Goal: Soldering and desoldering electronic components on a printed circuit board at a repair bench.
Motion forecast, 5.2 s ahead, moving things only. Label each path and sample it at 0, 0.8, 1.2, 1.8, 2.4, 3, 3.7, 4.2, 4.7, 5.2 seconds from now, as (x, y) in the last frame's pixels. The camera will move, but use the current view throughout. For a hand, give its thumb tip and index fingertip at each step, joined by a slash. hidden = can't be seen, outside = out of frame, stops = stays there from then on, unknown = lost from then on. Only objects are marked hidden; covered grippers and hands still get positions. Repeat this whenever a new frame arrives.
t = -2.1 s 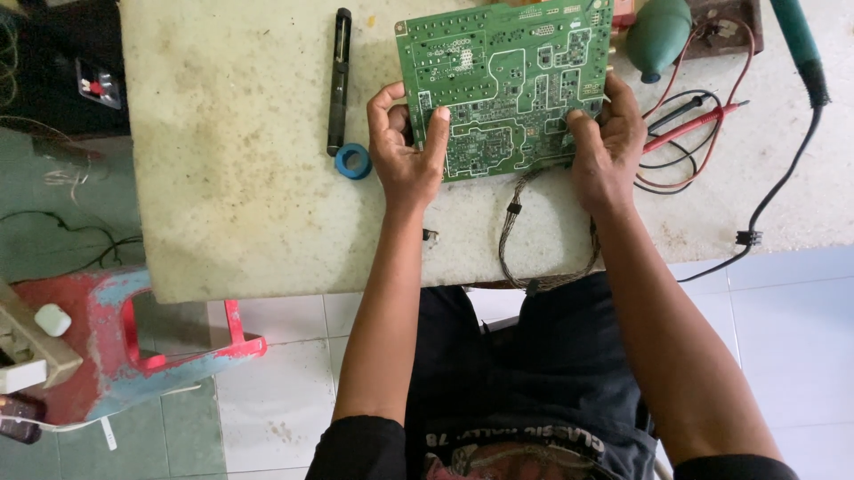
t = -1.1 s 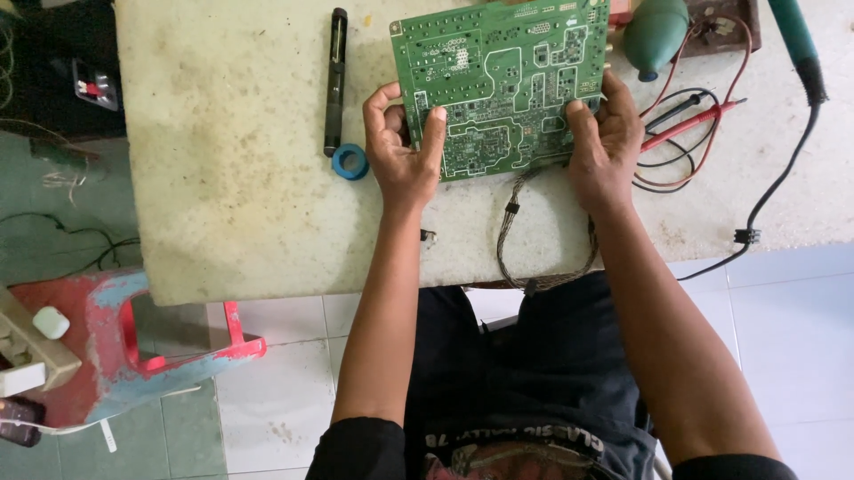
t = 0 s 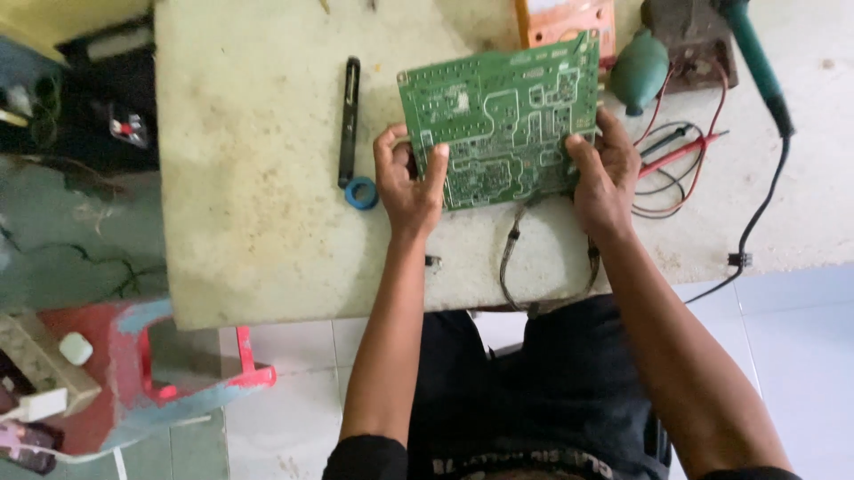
green printed circuit board: (502, 125) (504, 160) stops
left hand: (443, 149)/(411, 131) (467, 176)/(463, 188) (463, 182)/(463, 189) stops
right hand: (573, 135)/(582, 110) (555, 127)/(575, 78) (563, 156)/(558, 154) (573, 150)/(561, 155) (581, 146)/(564, 165) (581, 146)/(564, 158) (581, 145)/(565, 162) (590, 145)/(569, 168) (588, 148)/(567, 159) (586, 148)/(572, 141)

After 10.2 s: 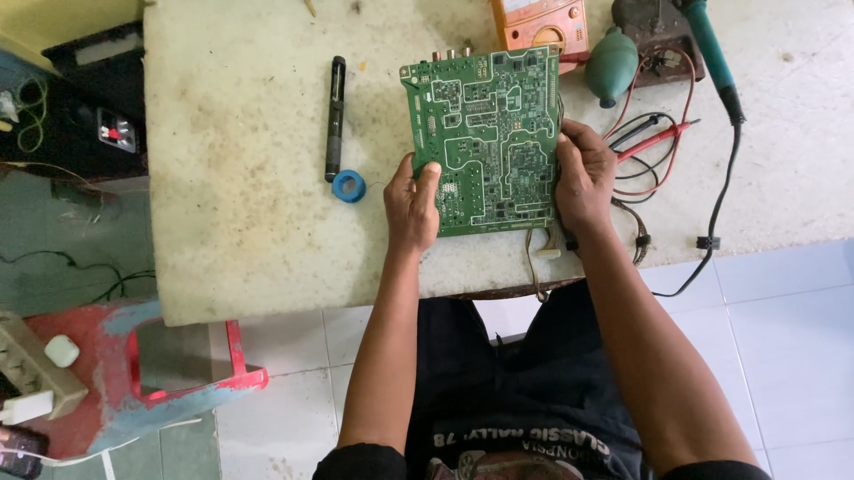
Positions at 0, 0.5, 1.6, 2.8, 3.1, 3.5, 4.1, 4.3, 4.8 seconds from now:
green printed circuit board: (484, 143) (484, 142) (485, 143) (485, 142) (486, 141) (482, 150) (470, 188) stops
left hand: (435, 169)/(439, 183) (434, 170)/(439, 181) (433, 169)/(440, 182) (434, 170)/(440, 185) (436, 170)/(440, 185) (436, 165)/(423, 143) (415, 202)/(401, 185) (401, 208)/(396, 189) (413, 210)/(401, 192)
right hand: (560, 134)/(548, 121) (561, 132)/(549, 120) (561, 134)/(549, 122) (561, 136)/(550, 124) (561, 135)/(549, 123) (558, 143)/(557, 117) (541, 171)/(530, 156) (542, 175)/(534, 160) (573, 176)/(566, 169)

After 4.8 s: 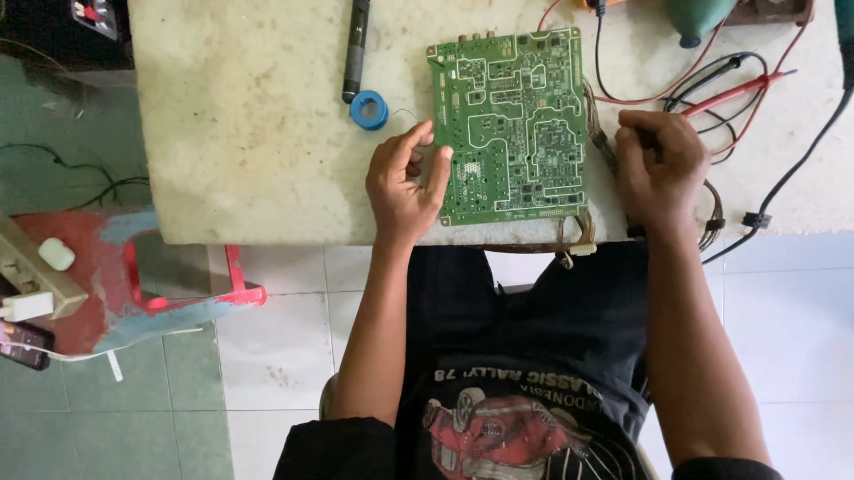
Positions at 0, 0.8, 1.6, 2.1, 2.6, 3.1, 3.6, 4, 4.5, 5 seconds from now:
green printed circuit board: (508, 128) (508, 128) (508, 128) (508, 128) (508, 128) (508, 128) (508, 128) (508, 128) (517, 121) (545, 70)
left hand: (443, 150)/(431, 127) (451, 153)/(432, 126) (450, 153)/(433, 126) (450, 152)/(433, 126) (433, 144)/(418, 120) (395, 124)/(384, 101) (419, 183)/(413, 164) (447, 206)/(438, 180) (469, 140)/(446, 130) (475, 132)/(457, 94)
right hand: (630, 130)/(623, 121) (630, 129)/(622, 120) (629, 129)/(623, 120) (630, 129)/(624, 119) (647, 122)/(668, 89) (731, 87)/(761, 55) (599, 190)/(600, 170) (607, 357)/(607, 340) (560, 148)/(593, 125) (582, 115)/(608, 78)

